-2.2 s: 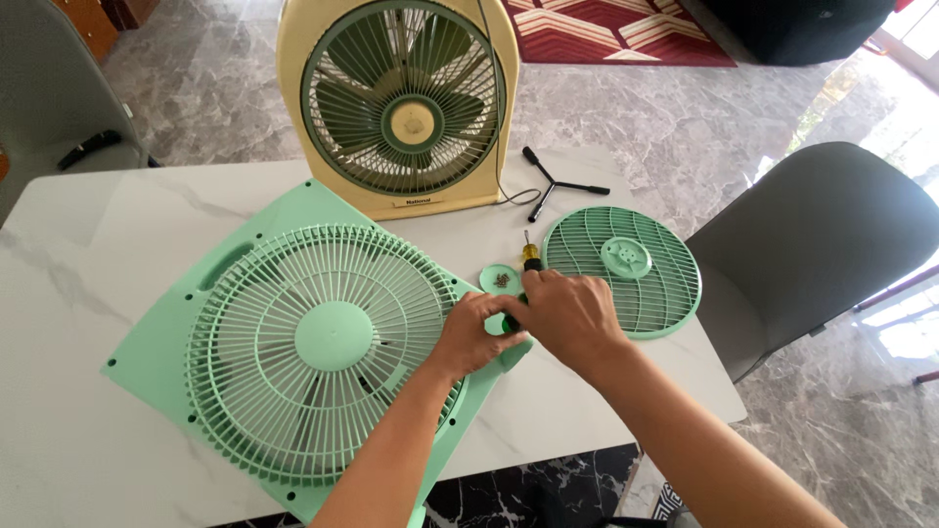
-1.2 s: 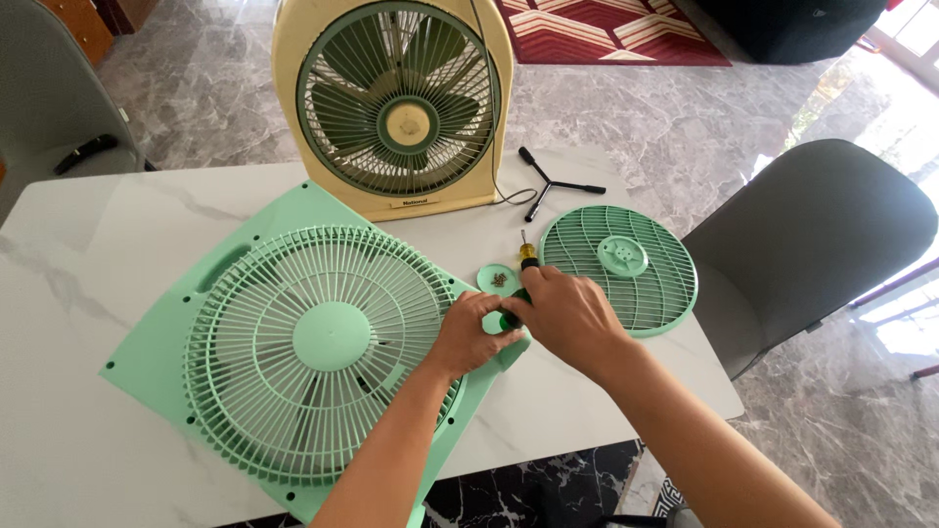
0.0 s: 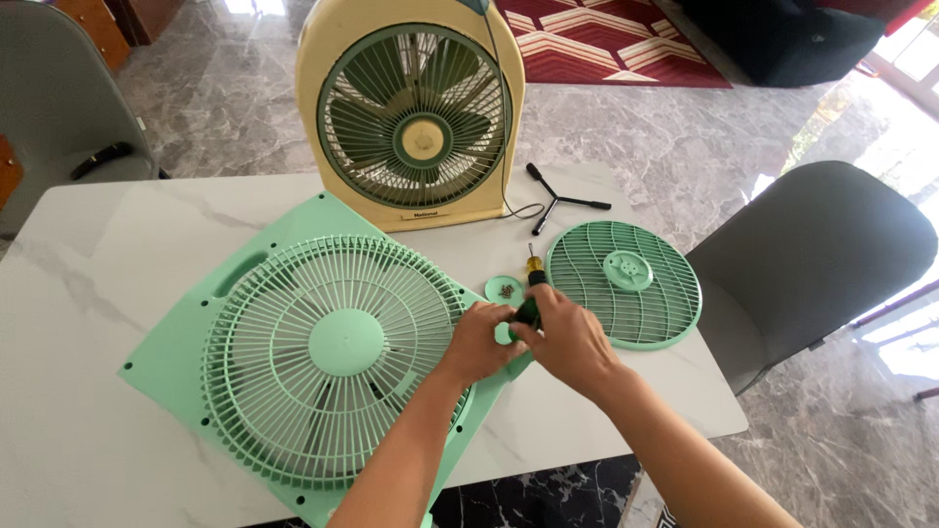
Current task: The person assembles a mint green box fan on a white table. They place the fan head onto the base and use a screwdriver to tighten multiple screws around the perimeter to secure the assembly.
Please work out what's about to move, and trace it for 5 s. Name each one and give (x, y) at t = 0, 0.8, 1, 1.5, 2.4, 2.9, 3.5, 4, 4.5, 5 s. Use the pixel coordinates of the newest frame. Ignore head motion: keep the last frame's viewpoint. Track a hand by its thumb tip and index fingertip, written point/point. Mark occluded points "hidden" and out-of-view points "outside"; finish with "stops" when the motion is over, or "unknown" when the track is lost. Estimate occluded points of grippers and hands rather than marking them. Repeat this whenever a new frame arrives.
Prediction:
mint green box fan: (337, 359) (337, 359) (352, 367) (372, 363) (383, 368) (382, 373) (366, 391) (378, 373) (368, 378) (372, 365)
green and black screwdriver: (524, 317) (579, 320) (570, 319) (568, 314) (565, 303) (565, 316) (565, 335) (524, 314) (507, 292) (531, 330)
left hand: (523, 349)/(518, 325) (507, 352)/(510, 326) (511, 358)/(511, 342) (500, 340)/(509, 332) (523, 383)/(520, 351) (507, 454)/(501, 418) (447, 456)/(467, 422) (444, 441)/(432, 396) (299, 505)/outside (271, 457)/(247, 477)
right hand: (513, 326)/(533, 293) (542, 288)/(552, 285) (533, 293)/(537, 289) (520, 299)/(518, 296) (523, 284)/(513, 275) (519, 291)/(500, 267) (516, 312)/(497, 285) (470, 296)/(464, 283) (454, 297)/(462, 295) (476, 321)/(489, 322)

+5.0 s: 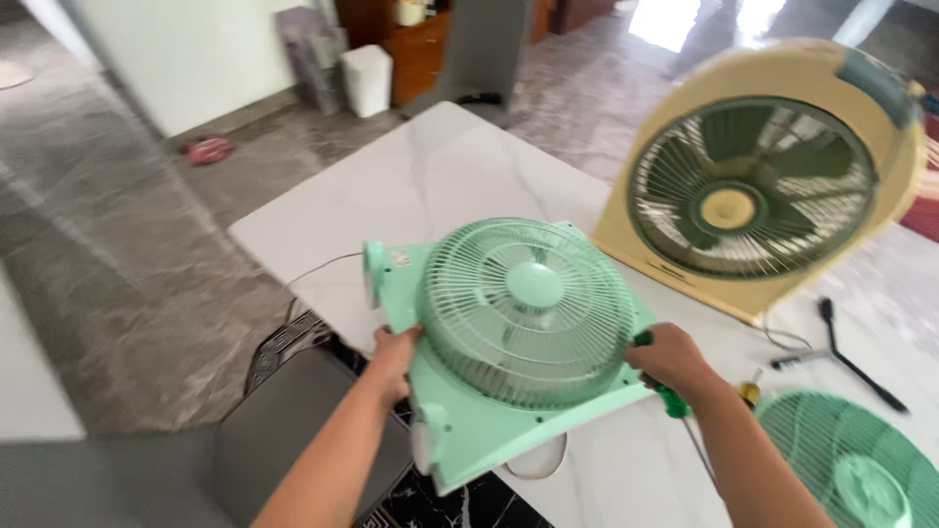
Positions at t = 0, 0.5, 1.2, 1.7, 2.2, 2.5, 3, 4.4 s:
mint green box fan: (521, 323) (498, 311) (519, 318) (537, 318) (521, 314) stops
green and black screwdriver: (675, 405) (622, 450) (663, 487) (676, 525) outside (612, 485) (602, 490) (672, 475)
small metal screw: hidden hidden hidden (637, 469) (619, 481) (584, 482) (580, 481) hidden
left hand: (420, 325)/(398, 326) (417, 254)/(384, 229) (539, 395)/(538, 361) (592, 459)/(548, 458) (569, 466)/(551, 464) (562, 465)/(541, 461) stops
right hand: (629, 356)/(639, 367) (572, 391)/(581, 398) (626, 428)/(629, 428) (639, 474)/(645, 475) (622, 483)/(627, 484) (590, 486)/(595, 482) (585, 487)/(588, 479) (707, 443)/(705, 453)

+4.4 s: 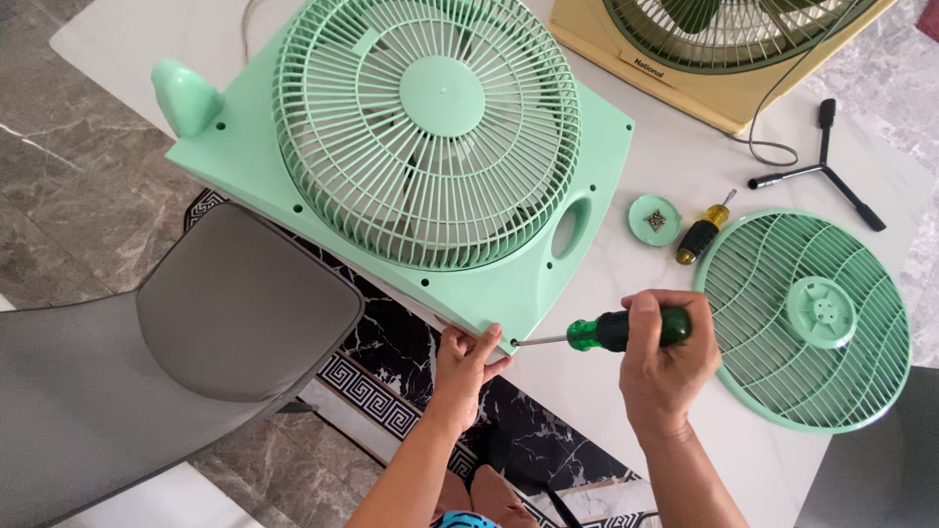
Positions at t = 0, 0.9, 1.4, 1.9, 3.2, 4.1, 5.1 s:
green and black screwdriver: (602, 333) (585, 332) (574, 336) (562, 346) (549, 338) (541, 342) (536, 353)
right hand: (647, 294)/(644, 306) (613, 298)/(619, 303) (598, 305)/(607, 309) (558, 355)/(576, 317) (543, 355)/(578, 332) (534, 348)/(559, 314) (543, 363)/(544, 323)

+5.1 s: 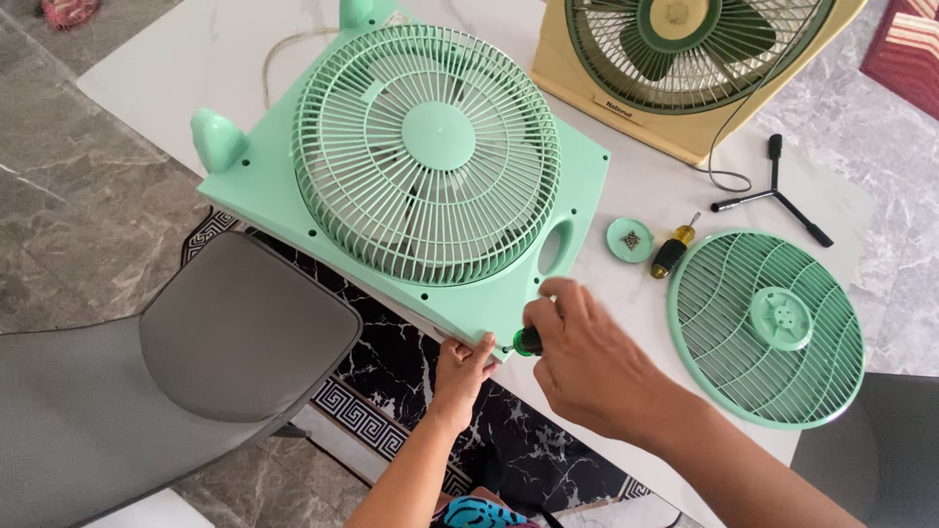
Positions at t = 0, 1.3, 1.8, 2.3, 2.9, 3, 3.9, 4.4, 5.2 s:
left hand: (490, 335)/(478, 336) (497, 346)/(503, 337) (507, 359)/(505, 346) (505, 363)/(503, 346) (506, 362)/(504, 349) (507, 359)/(505, 349) (511, 360)/(506, 345) (512, 359)/(506, 345) (510, 361)/(501, 339)
right hand: (533, 350)/(533, 315) (527, 349)/(550, 328) (519, 350)/(550, 332) (504, 359)/(542, 335) (514, 370)/(543, 334) (533, 379)/(526, 346) (514, 352)/(550, 334) (521, 357)/(556, 345) (518, 354)/(550, 316)

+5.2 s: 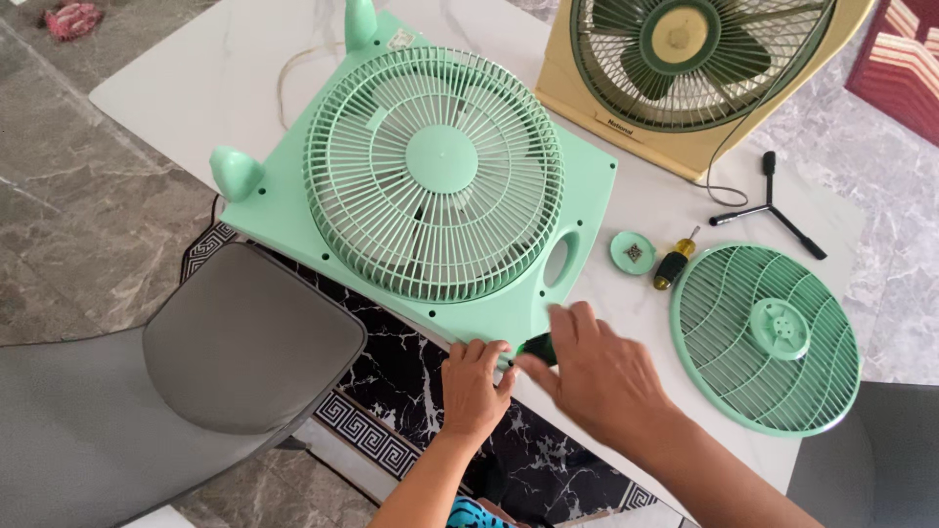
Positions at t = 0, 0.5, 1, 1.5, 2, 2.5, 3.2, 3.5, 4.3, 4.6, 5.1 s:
mint green box fan: (431, 182) (431, 182) (431, 186) (434, 187) (440, 188) (420, 189) (409, 192) (409, 192) (409, 192) (419, 194) (442, 188)
green and black screwdriver: (536, 351) (538, 352) (529, 354) (473, 365) (457, 374) (444, 378) (447, 374) (429, 393) (445, 363) (511, 330) (579, 294)
left hand: (515, 369)/(506, 347) (516, 374)/(510, 340) (507, 378)/(509, 345) (468, 384)/(465, 361) (450, 379)/(457, 356) (445, 383)/(454, 361) (450, 378)/(453, 359) (448, 378)/(453, 359) (448, 377)/(450, 359) (445, 378)/(447, 358) (452, 373)/(446, 355)
right hand: (527, 362)/(558, 326) (521, 356)/(567, 347) (514, 367)/(553, 346) (462, 383)/(494, 352) (454, 396)/(473, 364) (455, 406)/(441, 374) (426, 379)/(484, 359) (422, 420)/(429, 376) (446, 356)/(452, 345) (538, 310)/(551, 281) (604, 275)/(619, 261)

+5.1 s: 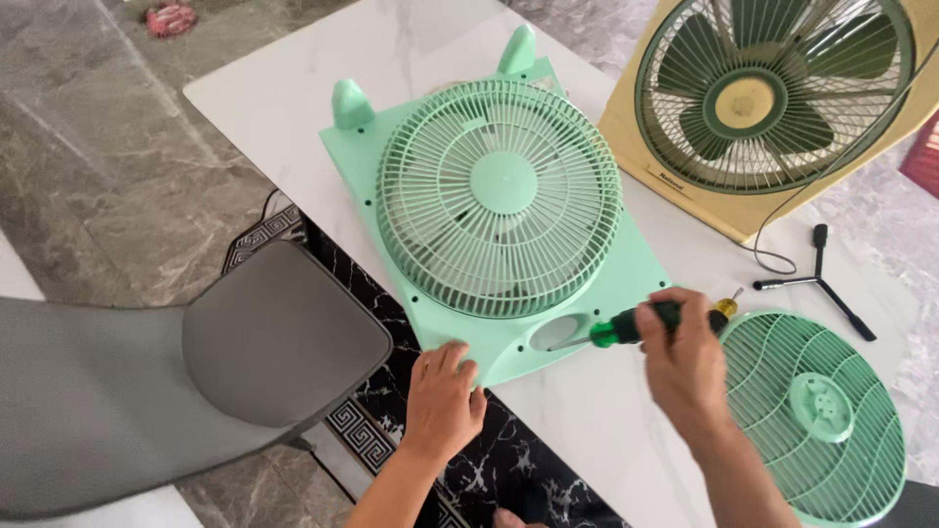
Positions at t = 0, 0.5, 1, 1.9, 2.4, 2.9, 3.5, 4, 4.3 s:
mint green box fan: (497, 210) (534, 204) (521, 211) (504, 207) stops
green and black screwdriver: (616, 330) (614, 345) (744, 332) (733, 342) (728, 348) (726, 346) (789, 278) stops
left hand: (475, 392)/(471, 374) (548, 381)/(543, 360) (599, 372)/(588, 352) (642, 329)/(645, 317) (658, 308)/(657, 299) (661, 292)/(664, 298) stops
right hand: (644, 314)/(661, 304) (623, 331)/(630, 316) (737, 279)/(733, 279) (665, 314)/(663, 310) (672, 301)/(671, 306) (707, 286)/(704, 289) (902, 234)/(872, 252) (897, 240)/(867, 256) (900, 244)/(870, 257)

